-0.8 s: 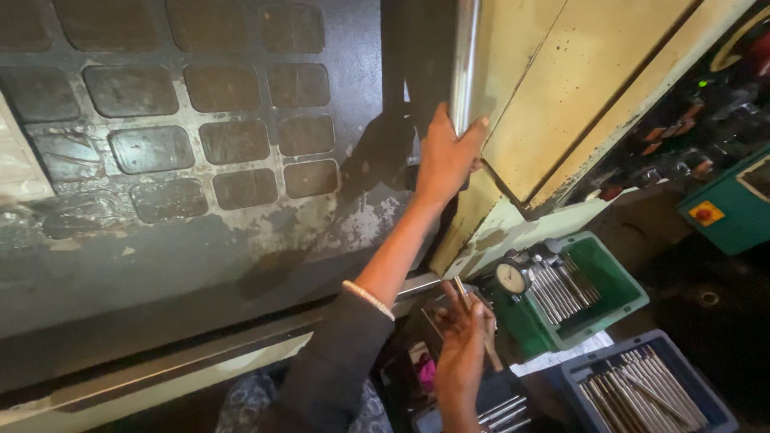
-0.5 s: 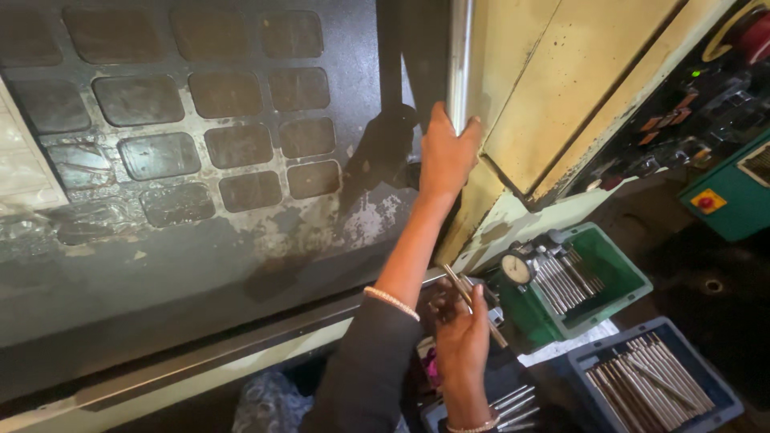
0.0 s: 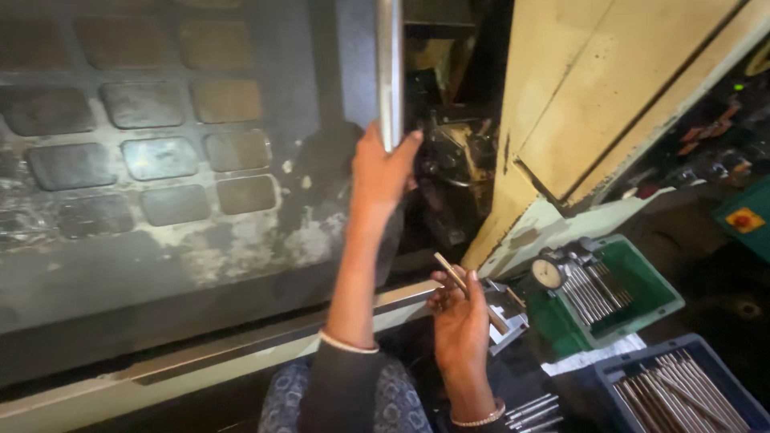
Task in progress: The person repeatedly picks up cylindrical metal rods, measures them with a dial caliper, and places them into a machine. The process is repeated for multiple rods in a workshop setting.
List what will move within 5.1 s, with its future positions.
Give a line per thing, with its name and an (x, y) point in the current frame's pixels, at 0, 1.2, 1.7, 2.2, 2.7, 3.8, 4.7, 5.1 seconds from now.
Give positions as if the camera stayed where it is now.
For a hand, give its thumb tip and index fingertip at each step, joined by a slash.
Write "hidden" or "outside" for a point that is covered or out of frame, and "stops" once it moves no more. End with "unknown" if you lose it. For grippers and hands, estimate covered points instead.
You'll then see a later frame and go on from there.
grey sliding machine door with steel handle: (160, 158) outside outside outside outside stops
cylindrical steel rod: (472, 292) (266, 213) (235, 203) (256, 171) (238, 178) (228, 154) (217, 157) (216, 153)
cylindrical steel rod: hidden (215, 148) (216, 157) (261, 146) (239, 156) (261, 155) stops
left hand: (417, 134)/(401, 136) (21, 191)/outside (14, 198)/outside (21, 210)/outside (18, 207)/outside (8, 206)/outside (6, 206)/outside (12, 202)/outside
right hand: (476, 277)/(452, 270) (285, 182)/(256, 203) (235, 142)/(232, 152) (283, 118)/(261, 130) (251, 134)/(242, 140) (243, 152)/(245, 149) stops

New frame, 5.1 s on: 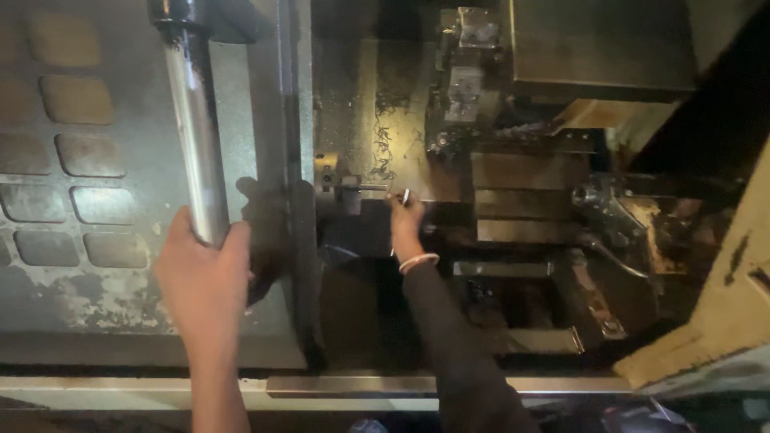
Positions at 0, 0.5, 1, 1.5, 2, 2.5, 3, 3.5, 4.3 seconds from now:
grey sliding machine door with steel handle: (102, 204) (107, 203) (214, 209) (318, 210) (350, 211) (437, 213) (452, 215) (474, 218) (483, 213)
cylindrical steel rod: (405, 198) (426, 264) (494, 281) (637, 336) (696, 364) outside outside outside outside
left hand: (240, 226)/(225, 225) (247, 209)/(237, 215) (353, 214)/(341, 216) (478, 224)/(450, 211) (602, 232)/(571, 217) (723, 247)/(688, 215) (730, 244)/(692, 214) (738, 243)/(705, 212) (735, 243)/(698, 212)
right hand: (385, 187)/(387, 186) (406, 231)/(408, 227) (460, 269)/(465, 265) (586, 304)/(591, 299) (637, 325)/(652, 323) outside outside outside outside

